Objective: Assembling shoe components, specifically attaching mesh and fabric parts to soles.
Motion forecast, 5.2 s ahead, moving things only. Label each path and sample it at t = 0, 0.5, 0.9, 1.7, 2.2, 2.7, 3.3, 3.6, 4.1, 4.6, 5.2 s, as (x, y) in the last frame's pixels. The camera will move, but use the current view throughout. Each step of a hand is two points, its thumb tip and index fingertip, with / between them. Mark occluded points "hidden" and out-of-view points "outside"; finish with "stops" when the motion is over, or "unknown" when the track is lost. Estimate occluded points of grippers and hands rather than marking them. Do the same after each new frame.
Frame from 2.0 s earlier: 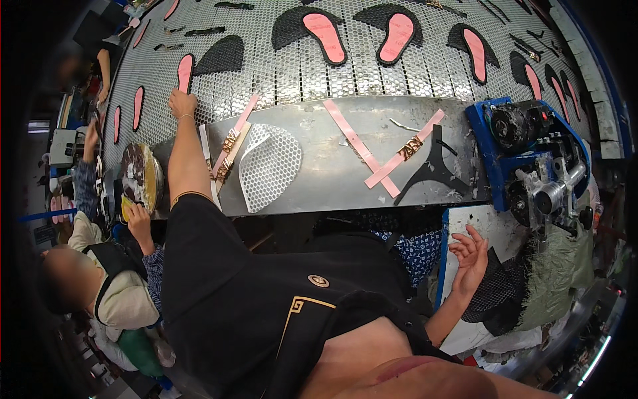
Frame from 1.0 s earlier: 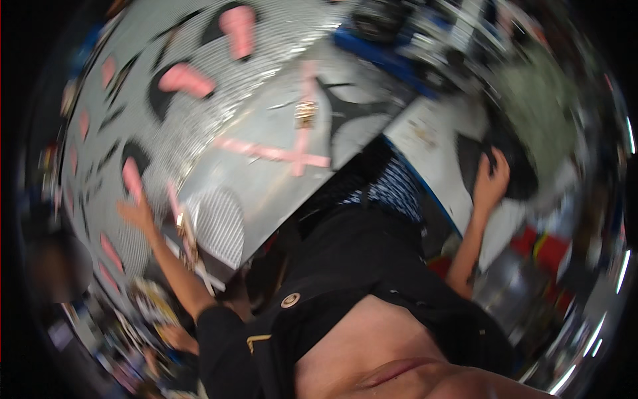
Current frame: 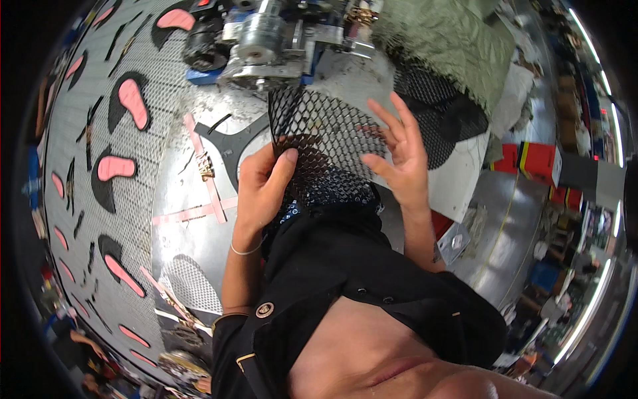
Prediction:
black mesh shoe upper: (324, 145) (339, 142) (276, 132) (228, 154) (240, 187) (244, 189) (289, 196) (326, 156) (299, 134) (248, 155) (215, 167)
left hand: (293, 157)/(300, 148) (296, 115)/(330, 132) (237, 132)/(265, 138) (257, 154)/(300, 151) (240, 202)/(219, 185) (243, 208)/(225, 189) (259, 203)/(275, 193) (267, 157)/(300, 186) (231, 139)/(276, 157) (248, 188)/(263, 192) (217, 186)/(254, 180)
right hand: (365, 156)/(368, 119) (397, 154)/(386, 141) (330, 110)/(322, 108) (345, 115)/(332, 108) (320, 145)/(267, 158) (329, 148)/(283, 145) (325, 187)/(328, 168) (358, 186)/(362, 165) (337, 156)/(333, 133) (285, 137)/(288, 121) (346, 128)/(320, 130)

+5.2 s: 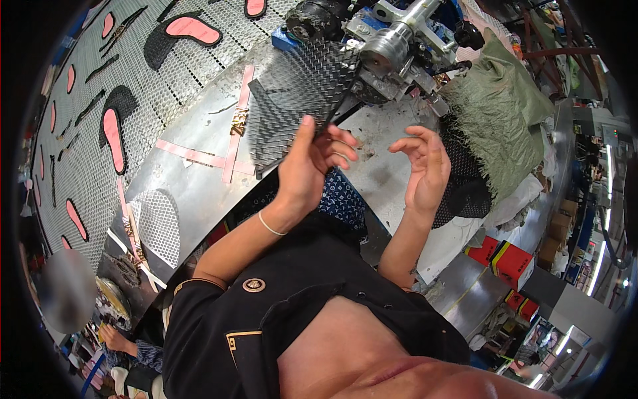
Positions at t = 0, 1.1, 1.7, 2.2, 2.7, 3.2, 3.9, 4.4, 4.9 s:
pink insole with black rim: (77, 219) (76, 211) (77, 205) (88, 179) (105, 155) stops
black mesh shoe upper: (297, 105) (94, 153) stops
black mesh shoe upper: hidden (464, 174) (464, 174) (464, 174) (464, 174) (471, 181) (458, 177) (417, 150) (385, 116)
left hand: (299, 118)/(335, 135) (90, 195)/(75, 194) (89, 212)/(78, 225) (100, 198)/(82, 203) (111, 106)/(103, 88) (274, 113)/(297, 90) (418, 173)/(424, 136) (410, 98)/(419, 130) (364, 77)/(375, 100)
right hand: (437, 138)/(411, 130) (399, 143)/(387, 140) (405, 144)/(390, 138) (404, 154)/(392, 145) (439, 191)/(456, 189) (452, 182)/(474, 185) (461, 205)/(472, 194) (451, 184)/(446, 169) (427, 124)/(416, 118)

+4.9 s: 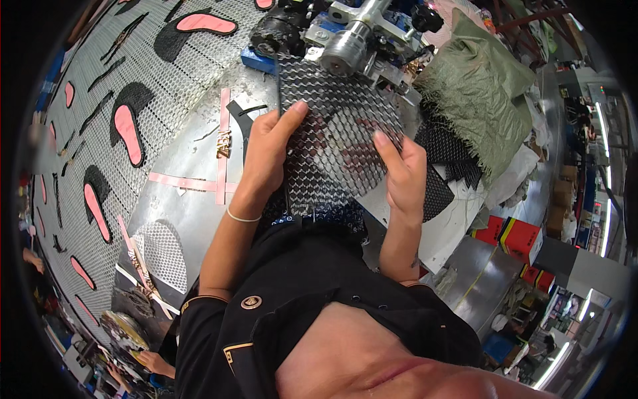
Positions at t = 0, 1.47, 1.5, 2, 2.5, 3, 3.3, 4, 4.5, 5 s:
pink insole with black rim: (83, 272) (83, 272) (83, 272) (83, 272) (83, 272) (83, 261) (82, 250) (70, 243) (82, 216) (88, 223)
black mesh shoe upper: (334, 135) (286, 161) (286, 162) (267, 151) (77, 244) (82, 200) stops
black mesh shoe upper: (434, 193) (434, 193) (434, 193) (434, 193) (434, 193) (434, 193) (434, 193) (434, 193) (421, 187) (420, 188)
left hand: (297, 103)/(317, 123) (263, 188)/(261, 169) (262, 188)/(261, 169) (244, 185)/(241, 167) (64, 234)/(51, 228) (89, 248)/(76, 253) (93, 253)/(88, 269) (86, 248)/(79, 267) (83, 210)/(67, 218) (261, 178)/(266, 144)
right hand: (379, 136)/(367, 130) (366, 171)/(316, 150) (368, 168)/(319, 148) (353, 147)/(311, 144) (324, 149)/(304, 147) (332, 150)/(316, 148) (360, 158)/(349, 152) (380, 168)/(372, 157) (422, 190)/(445, 189) (431, 198)/(420, 200)

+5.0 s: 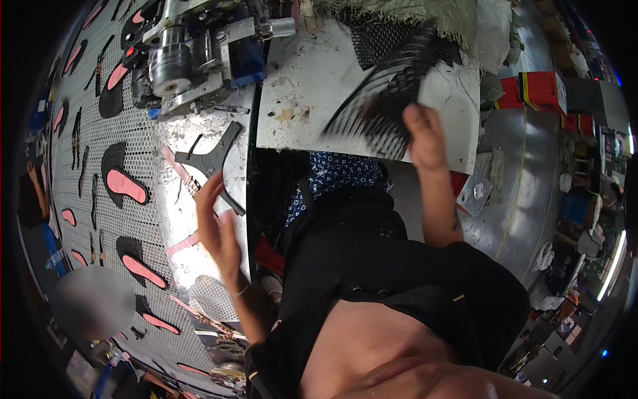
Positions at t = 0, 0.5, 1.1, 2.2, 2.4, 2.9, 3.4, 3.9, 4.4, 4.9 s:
pink insole with black rim: (194, 371) (194, 371) (194, 371) (194, 371) (194, 371) (194, 371) (194, 371) (194, 371) (194, 371) (181, 362)
black mesh shoe upper: (384, 105) (295, 131) (255, 125) (176, 195) (233, 187) (235, 185) (214, 200) (159, 365) (166, 336) (159, 321)
left hand: (221, 212)/(206, 181) (270, 131)/(281, 139) (203, 130)/(233, 130) (195, 200)/(216, 165) (225, 210)/(196, 198) (233, 217)/(206, 204) (216, 236)/(188, 229) (149, 360)/(138, 366) (180, 339)/(173, 350) (195, 355)/(196, 365)
right hand: (403, 108)/(395, 117) (380, 130)/(335, 128) (290, 98)/(282, 108) (228, 165)/(222, 165) (246, 161)/(217, 161) (267, 124)/(237, 142) (247, 146)/(229, 160) (239, 173)/(231, 167) (225, 207)/(207, 189) (224, 223)/(207, 194)

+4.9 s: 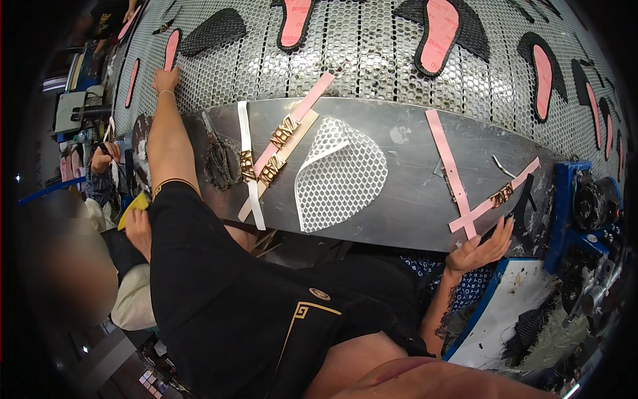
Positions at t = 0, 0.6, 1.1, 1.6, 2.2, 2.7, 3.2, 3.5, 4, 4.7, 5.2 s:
pink insole with black rim: (171, 52) (135, 81) (165, 35) (225, 52) (250, 48) stops
left hand: (175, 68)/(158, 68) (168, 75)/(154, 81) (181, 57)/(160, 65) (220, 61)/(195, 49) (443, 302)/(450, 299) (438, 264)/(444, 261) (449, 256)/(440, 271) (449, 251)/(443, 261) (443, 246)/(437, 257) stops
right hand: (479, 236)/(504, 218) (479, 239)/(501, 220) (478, 236)/(500, 220) (483, 245)/(505, 232) outside (450, 395)/(467, 379) (505, 323)/(517, 324) (481, 352)/(491, 355) (461, 333)/(466, 336) (504, 293)/(511, 292) (526, 303)/(529, 303)

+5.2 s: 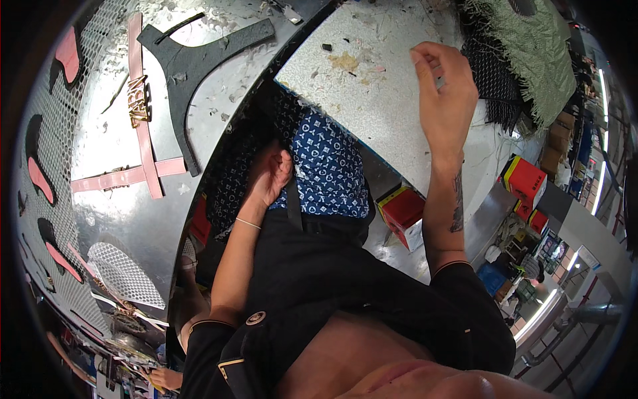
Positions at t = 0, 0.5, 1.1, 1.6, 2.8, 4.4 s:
left hand: (270, 141)/(284, 158) (272, 141)/(286, 153) (275, 142)/(286, 155) (276, 142)/(289, 154) (278, 143)/(288, 153) (309, 95)/(311, 123)
right hand: (422, 58)/(425, 54) (390, 82)/(387, 64) (368, 87)/(373, 85) (369, 91)/(370, 80) (356, 79)/(358, 71) (351, 99)/(357, 87)

